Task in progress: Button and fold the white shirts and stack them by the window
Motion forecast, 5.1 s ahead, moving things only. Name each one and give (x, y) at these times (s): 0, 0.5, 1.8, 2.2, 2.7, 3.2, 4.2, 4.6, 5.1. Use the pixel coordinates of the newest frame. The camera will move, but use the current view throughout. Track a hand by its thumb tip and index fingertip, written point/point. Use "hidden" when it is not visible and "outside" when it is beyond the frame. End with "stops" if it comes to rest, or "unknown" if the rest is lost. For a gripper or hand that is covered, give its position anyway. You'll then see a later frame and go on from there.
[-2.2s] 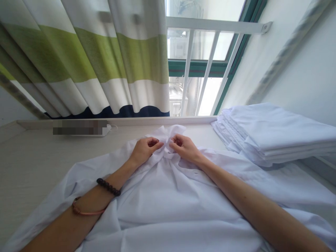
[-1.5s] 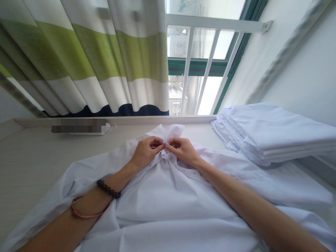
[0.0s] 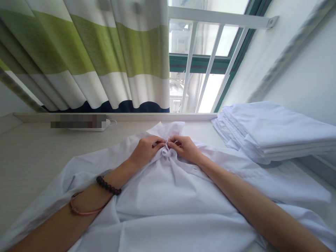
left hand: (165, 144)/(166, 144) (165, 143)/(165, 147) (167, 139)/(167, 143) (167, 144)/(166, 146) (163, 148)/(158, 153) (155, 143)/(152, 143) (149, 166)/(147, 159) (147, 167)/(144, 165) (161, 162)/(158, 159)
right hand: (168, 144)/(168, 147) (166, 145)/(168, 149) (168, 142)/(169, 145) (168, 143)/(169, 146) (170, 136)/(174, 143) (179, 152)/(180, 151) (174, 162)/(178, 162) (171, 169)/(176, 167) (179, 185)/(181, 180)

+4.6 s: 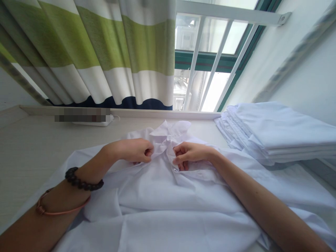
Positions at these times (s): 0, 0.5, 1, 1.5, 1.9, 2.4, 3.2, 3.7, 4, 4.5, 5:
white button-up shirt: (169, 192) (170, 191) (168, 170) (169, 175) (169, 176) (169, 176) (169, 176) (169, 175) (170, 176) (169, 177) (166, 178)
left hand: (150, 163)/(146, 161) (164, 158)/(160, 155) (161, 137)/(159, 140) (166, 146)/(163, 150) (164, 146)/(160, 149) (167, 148)/(165, 144) (169, 146)/(165, 147) (169, 145)/(168, 145) (169, 148)/(169, 145) (169, 148)/(168, 147) (166, 147)/(167, 148)
right hand: (173, 165)/(179, 164) (181, 181)/(183, 177) (178, 138)/(181, 138) (174, 150)/(176, 149) (172, 146)/(176, 149) (168, 147)/(171, 150) (170, 144)/(172, 147) (171, 145)/(171, 148) (171, 146)/(172, 149) (170, 148)/(172, 151) (169, 148)/(170, 152)

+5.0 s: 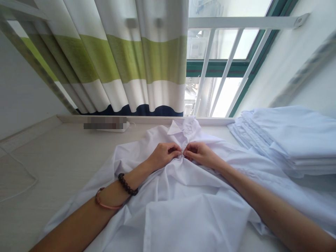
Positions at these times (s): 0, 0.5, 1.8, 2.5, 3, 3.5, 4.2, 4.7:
left hand: (181, 153)/(182, 154) (181, 148)/(182, 150) (185, 150)/(183, 154) (114, 131)/(104, 122) (116, 131)/(107, 121) (182, 151)/(177, 158) (179, 151)/(175, 159) (177, 139)/(170, 144)
right hand: (184, 154)/(185, 157) (185, 150)/(186, 153) (187, 150)/(191, 157) (181, 155)/(187, 162) (181, 154)/(187, 161) (183, 149)/(186, 157) (187, 157)/(192, 162) (196, 163)/(200, 167)

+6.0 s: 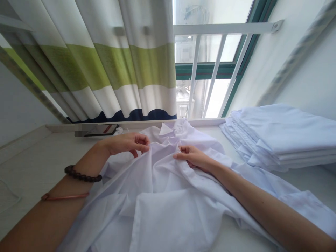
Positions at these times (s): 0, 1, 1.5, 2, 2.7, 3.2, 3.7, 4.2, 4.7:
white button-up shirt: (169, 176) (174, 183) (174, 183) (174, 183) (174, 184) stops
left hand: (149, 151)/(147, 149) (174, 170)/(172, 165) (173, 163)/(171, 160) (173, 163)/(171, 162) (172, 164)/(171, 166) (170, 165)/(170, 167) (171, 163)/(164, 173) (173, 163)/(170, 173) (174, 166)/(172, 174)
right hand: (173, 157)/(182, 158) (173, 162)/(181, 162) (174, 164)/(176, 164) (176, 160)/(176, 162) (173, 168)/(176, 169) (172, 163)/(175, 166) (173, 168)/(173, 169) (173, 168)/(177, 172) (177, 172)/(181, 177)

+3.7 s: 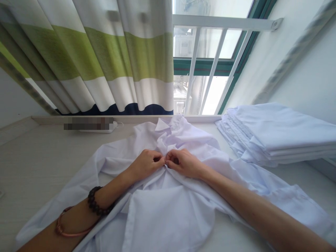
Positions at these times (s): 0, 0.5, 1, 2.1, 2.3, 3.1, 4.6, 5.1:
white button-up shirt: (169, 180) (169, 180) (169, 181) (169, 182) (169, 182) (170, 181) (169, 147) (174, 136)
left hand: (166, 158)/(159, 168) (168, 158)/(165, 167) (168, 161)/(167, 169) (167, 167)/(164, 173) (168, 165)/(165, 170) (167, 165)/(168, 169) (148, 146)/(144, 138) (151, 112)/(149, 109)
right hand: (168, 163)/(168, 164) (168, 162)/(171, 167) (172, 167)/(175, 171) (172, 168)/(172, 173) (171, 165)/(173, 171) (173, 162)/(179, 168) (188, 147)/(188, 137) (199, 105)/(203, 113)

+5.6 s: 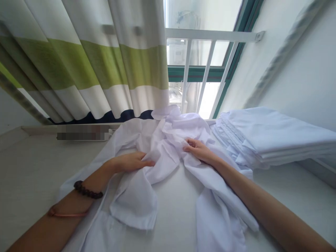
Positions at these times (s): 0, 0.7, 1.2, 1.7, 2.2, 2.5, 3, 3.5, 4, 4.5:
white button-up shirt: (168, 153) (165, 155) (165, 155) (167, 154) (169, 157) (168, 159) (167, 159) (166, 159) (168, 160) (167, 157)
left hand: (153, 167)/(152, 167) (143, 174)/(143, 162) (131, 142)/(126, 149) (148, 142)/(153, 131) (169, 170)/(165, 163) (160, 171)/(160, 151) (161, 161)/(160, 157) (158, 158)/(153, 160) (165, 162)/(162, 159) (161, 152)/(157, 150)
right hand: (184, 151)/(183, 149) (182, 167)/(182, 165) (179, 160)/(178, 160) (188, 160)/(186, 159) (181, 163)/(175, 160) (178, 161)/(175, 160) (178, 161)/(177, 160) (180, 166)/(179, 162) (176, 161)/(176, 162) (177, 160)/(179, 160)

